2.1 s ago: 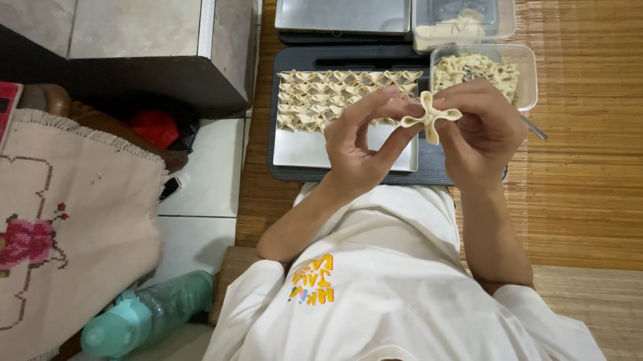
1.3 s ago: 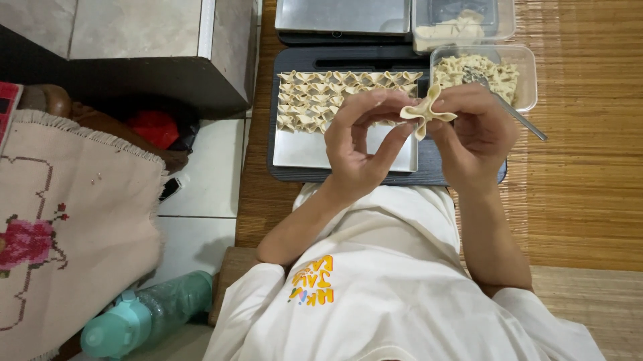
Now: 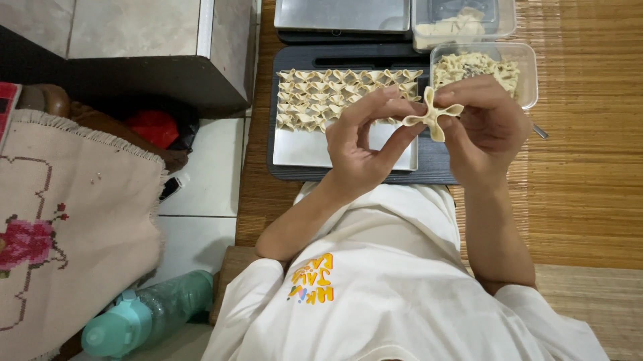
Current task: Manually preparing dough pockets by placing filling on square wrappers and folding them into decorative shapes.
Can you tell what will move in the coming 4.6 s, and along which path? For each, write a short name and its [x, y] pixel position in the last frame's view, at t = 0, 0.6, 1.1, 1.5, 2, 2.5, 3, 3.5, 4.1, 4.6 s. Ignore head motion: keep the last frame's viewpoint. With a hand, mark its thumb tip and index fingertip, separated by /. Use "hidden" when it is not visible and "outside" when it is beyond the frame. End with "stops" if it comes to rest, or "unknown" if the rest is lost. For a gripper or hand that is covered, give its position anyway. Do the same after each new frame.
four-petal folded dough pocket: [432, 114] [418, 106] [432, 115] [424, 115] [440, 111] [429, 115] [434, 104] [429, 114] [437, 104] [432, 117]
left hand: [422, 131]/[393, 92] [411, 122]/[383, 100] [422, 130]/[395, 92] [416, 122]/[382, 93] [419, 135]/[378, 94] [418, 129]/[378, 88] [414, 133]/[393, 100] [417, 126]/[379, 83] [416, 132]/[381, 90] [423, 132]/[388, 84]
right hand: [438, 118]/[450, 101] [420, 131]/[451, 104] [435, 124]/[447, 109] [431, 117]/[443, 101] [440, 116]/[453, 104] [432, 119]/[444, 106] [429, 118]/[446, 104] [430, 119]/[443, 106] [436, 115]/[454, 104] [437, 120]/[447, 107]

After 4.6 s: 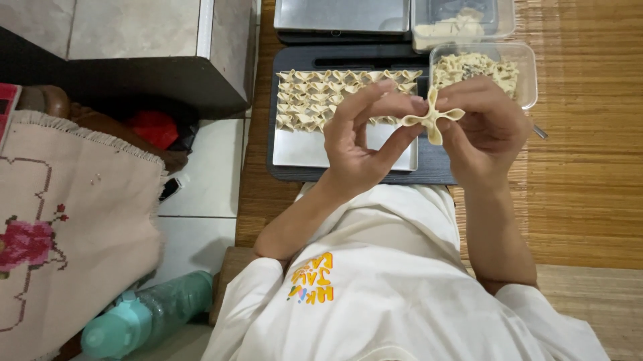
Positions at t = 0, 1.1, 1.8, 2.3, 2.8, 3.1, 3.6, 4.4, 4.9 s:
four-petal folded dough pocket: [432, 116] [428, 117] [437, 107] [432, 114] [435, 102] [428, 112] [419, 106] [413, 121] [398, 112]
left hand: [422, 131]/[388, 83] [420, 130]/[389, 89] [415, 134]/[381, 99] [421, 130]/[387, 85] [415, 132]/[385, 100] [416, 126]/[386, 83] [413, 118]/[374, 88] [407, 132]/[380, 93] [396, 122]/[368, 96]
right hand: [437, 119]/[447, 106] [433, 123]/[442, 109] [431, 120]/[451, 104] [436, 118]/[445, 104] [428, 120]/[448, 103] [429, 121]/[445, 107] [421, 131]/[451, 105] [416, 124]/[418, 111] [400, 132]/[416, 114]

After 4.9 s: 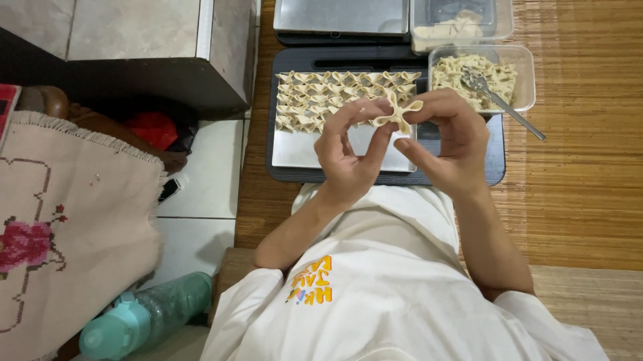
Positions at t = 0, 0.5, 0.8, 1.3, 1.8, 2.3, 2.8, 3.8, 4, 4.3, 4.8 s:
four-petal folded dough pocket: hidden hidden hidden hidden hidden hidden [397, 113] hidden hidden [359, 111] [325, 133]
left hand: [397, 124]/[369, 98] [401, 124]/[372, 89] [402, 121]/[375, 83] [400, 117]/[373, 84] [401, 118]/[376, 85] [394, 122]/[374, 84] [410, 121]/[380, 79] [396, 127]/[369, 90] [389, 124]/[363, 88] [350, 117]/[327, 84] [267, 124]/[250, 111]
right hand: [401, 134]/[416, 116] [414, 119]/[417, 110] [412, 118]/[413, 110] [401, 129]/[419, 113] [406, 112]/[420, 106] [410, 115]/[417, 108] [421, 110]/[421, 100] [405, 119]/[408, 110] [396, 118]/[400, 107] [378, 114]/[378, 102] [345, 138]/[344, 129]

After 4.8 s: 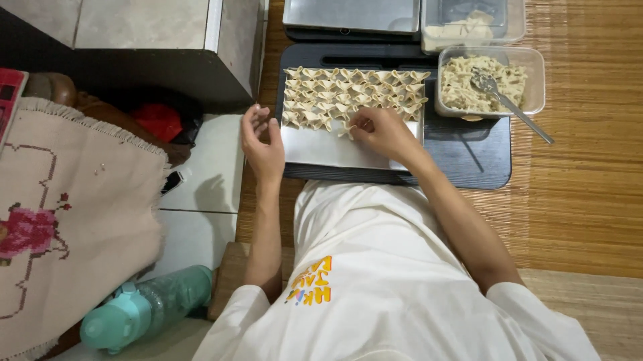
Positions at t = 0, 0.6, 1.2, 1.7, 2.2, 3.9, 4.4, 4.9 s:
four-petal folded dough pocket: [345, 128] [338, 126] [335, 124] [335, 124] [356, 141] stops
left hand: [276, 119]/[260, 106] [323, 132]/[286, 97] [324, 131]/[290, 96] [324, 128]/[291, 95] [323, 129]/[290, 96] [310, 164]/[286, 140] [313, 168]/[289, 145] [324, 131]/[301, 107]
right hand: [354, 136]/[353, 127] [348, 131]/[346, 123] [345, 128]/[344, 121] [344, 127]/[343, 120] [358, 130]/[359, 122] unknown

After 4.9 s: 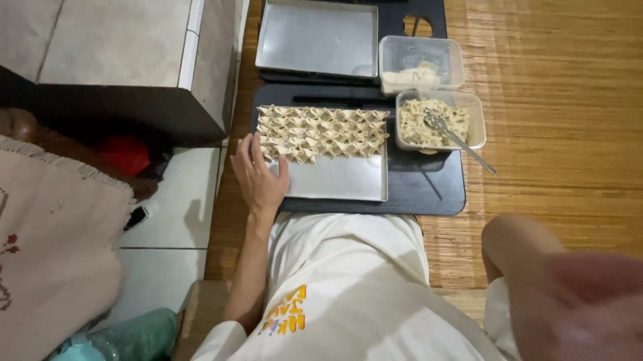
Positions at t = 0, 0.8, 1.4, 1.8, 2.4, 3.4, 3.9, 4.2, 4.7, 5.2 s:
clear plastic container of dough wrappers: [421, 68] [421, 68] [421, 68] [421, 68] [412, 56] [415, 53] [389, 122] [367, 180] [366, 185] [360, 182]
clear plastic lid: [422, 62] [422, 62] [422, 62] [422, 62] [412, 51] [414, 49] [385, 132] [369, 180] [367, 187] [361, 180]
left hand: [283, 154]/[259, 132] [334, 138]/[334, 118] [352, 125]/[356, 105] [332, 150]/[335, 132] [317, 156]/[319, 141] [315, 158]/[319, 143] [330, 171]/[316, 132] [352, 208]/[323, 129] [354, 211]/[331, 138] [351, 212]/[330, 145]

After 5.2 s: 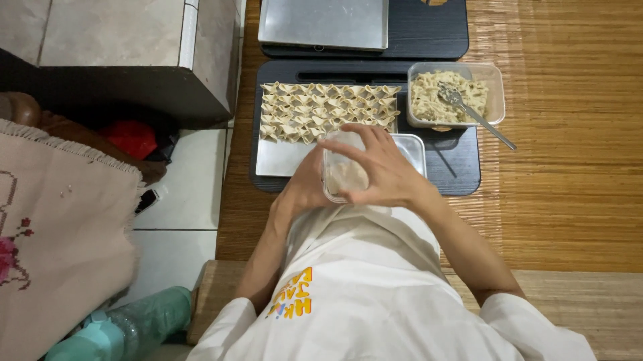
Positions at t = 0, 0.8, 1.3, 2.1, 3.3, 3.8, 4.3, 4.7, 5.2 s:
clear plastic lid: [375, 165] [373, 150] [424, 150] [485, 145] [484, 159] [477, 158] [471, 159] [470, 160] [464, 162]
left hand: [363, 201]/[341, 132] [352, 201]/[336, 138] [352, 200]/[319, 123] [349, 212]/[325, 125] [368, 185]/[372, 164] [380, 178]/[377, 164] [385, 179]/[382, 158] [388, 182]/[386, 162] [393, 179]/[393, 162]
right hand: [337, 198]/[319, 145] [350, 167]/[330, 112] [392, 186]/[413, 81] [489, 192]/[528, 89] [476, 214]/[504, 103] [465, 210]/[488, 104] [453, 211]/[483, 99] [453, 211]/[478, 100] [443, 212]/[468, 104]

